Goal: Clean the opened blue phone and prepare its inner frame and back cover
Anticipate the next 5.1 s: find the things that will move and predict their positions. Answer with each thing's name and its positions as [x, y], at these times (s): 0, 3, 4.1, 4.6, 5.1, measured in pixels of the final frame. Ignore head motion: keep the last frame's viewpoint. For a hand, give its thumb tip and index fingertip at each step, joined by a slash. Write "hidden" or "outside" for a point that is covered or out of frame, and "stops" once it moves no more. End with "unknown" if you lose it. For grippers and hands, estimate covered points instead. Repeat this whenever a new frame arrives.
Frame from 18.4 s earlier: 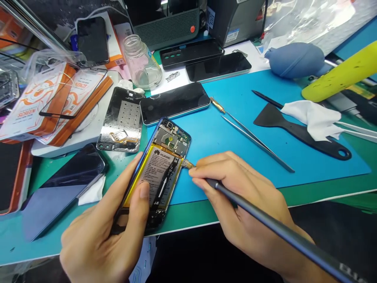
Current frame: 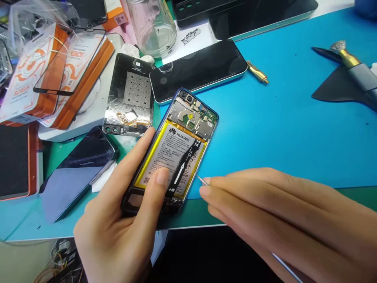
opened blue phone: [174, 153] [179, 153] [187, 157] [183, 153] [180, 150]
metal tweezers: [278, 259] hidden hidden [348, 137] [311, 126]
left hand: [162, 167]/[143, 134] [160, 190]/[163, 168] [185, 193]/[145, 162] unknown

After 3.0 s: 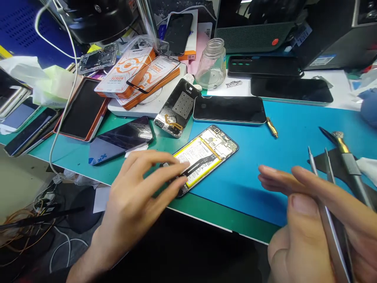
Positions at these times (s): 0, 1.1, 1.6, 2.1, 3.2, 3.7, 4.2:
metal tweezers: hidden [349, 239] [317, 198] [296, 180] stops
white cleaning cloth: [369, 171] [369, 171] [369, 171] outside [203, 169] [195, 166] [198, 168]
left hand: [177, 175]/[186, 162] [189, 187]/[177, 153] unknown

